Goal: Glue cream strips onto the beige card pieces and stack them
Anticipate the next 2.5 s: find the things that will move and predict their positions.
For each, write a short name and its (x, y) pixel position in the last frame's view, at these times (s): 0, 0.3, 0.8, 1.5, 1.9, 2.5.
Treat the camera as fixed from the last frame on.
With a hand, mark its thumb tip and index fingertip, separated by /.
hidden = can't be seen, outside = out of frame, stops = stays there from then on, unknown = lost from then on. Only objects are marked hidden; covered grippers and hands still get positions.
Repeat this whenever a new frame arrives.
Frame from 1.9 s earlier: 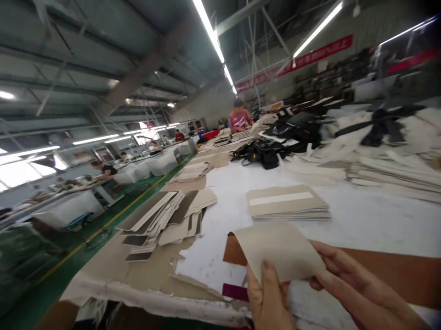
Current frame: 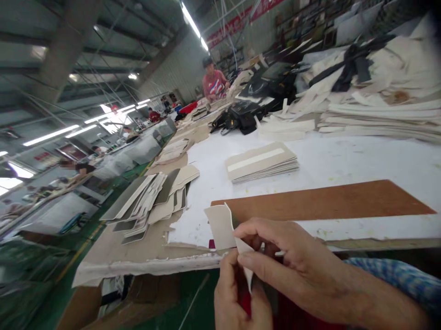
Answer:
beige card with dark olive back: (234, 243) (238, 257) (242, 260) (307, 211) (304, 212) (300, 212)
right hand: (244, 252)/(236, 255) (249, 250)/(246, 258) (253, 253)/(255, 261) (338, 202)/(337, 203) (329, 203)/(327, 204) (340, 202)/(343, 196)

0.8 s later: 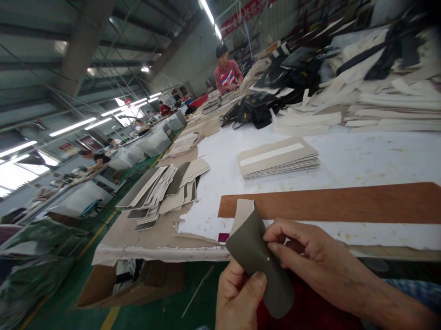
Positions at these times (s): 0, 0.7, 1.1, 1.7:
beige card with dark olive back: (256, 255) (327, 211) (323, 211) (318, 211)
left hand: (262, 276)/(260, 255) (292, 247)/(294, 229) (279, 236)/(281, 223) (281, 234)/(280, 224)
right hand: (268, 249)/(269, 257) (366, 203)/(362, 204) (354, 204)/(350, 204) (366, 203)/(370, 197)

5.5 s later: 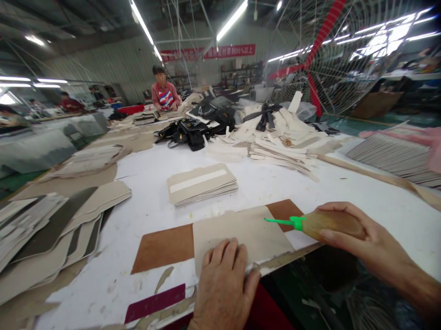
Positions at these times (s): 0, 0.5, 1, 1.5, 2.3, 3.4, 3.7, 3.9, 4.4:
amber glue bottle with green nozzle: (329, 225) (322, 227) (309, 217) (306, 218) (300, 214) (298, 213) (298, 213) (301, 214) (303, 214)
right hand: (316, 227)/(319, 212) (307, 229)/(312, 217) (294, 220)/(299, 213) (292, 221)/(296, 213) (289, 217)/(292, 212) (287, 215)/(291, 211) (287, 217)/(290, 211) (291, 218)/(293, 213) (290, 216)/(293, 212)

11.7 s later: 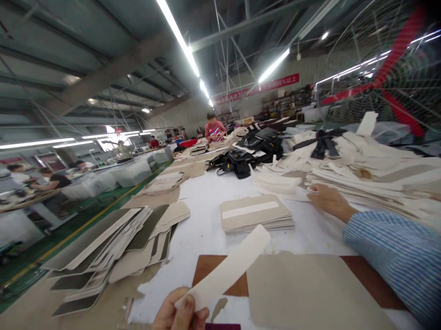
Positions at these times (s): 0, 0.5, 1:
cream strip: hidden (293, 297) (310, 306)
right hand: (294, 187)/(299, 189) (344, 267)/(348, 278) (366, 295)/(381, 313)

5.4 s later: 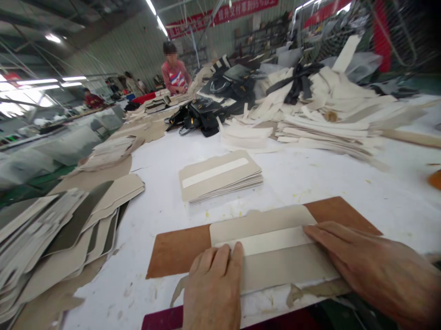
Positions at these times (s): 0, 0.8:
left hand: (230, 266)/(240, 245) (262, 288)/(238, 250)
right hand: (339, 252)/(299, 235) (350, 266)/(306, 241)

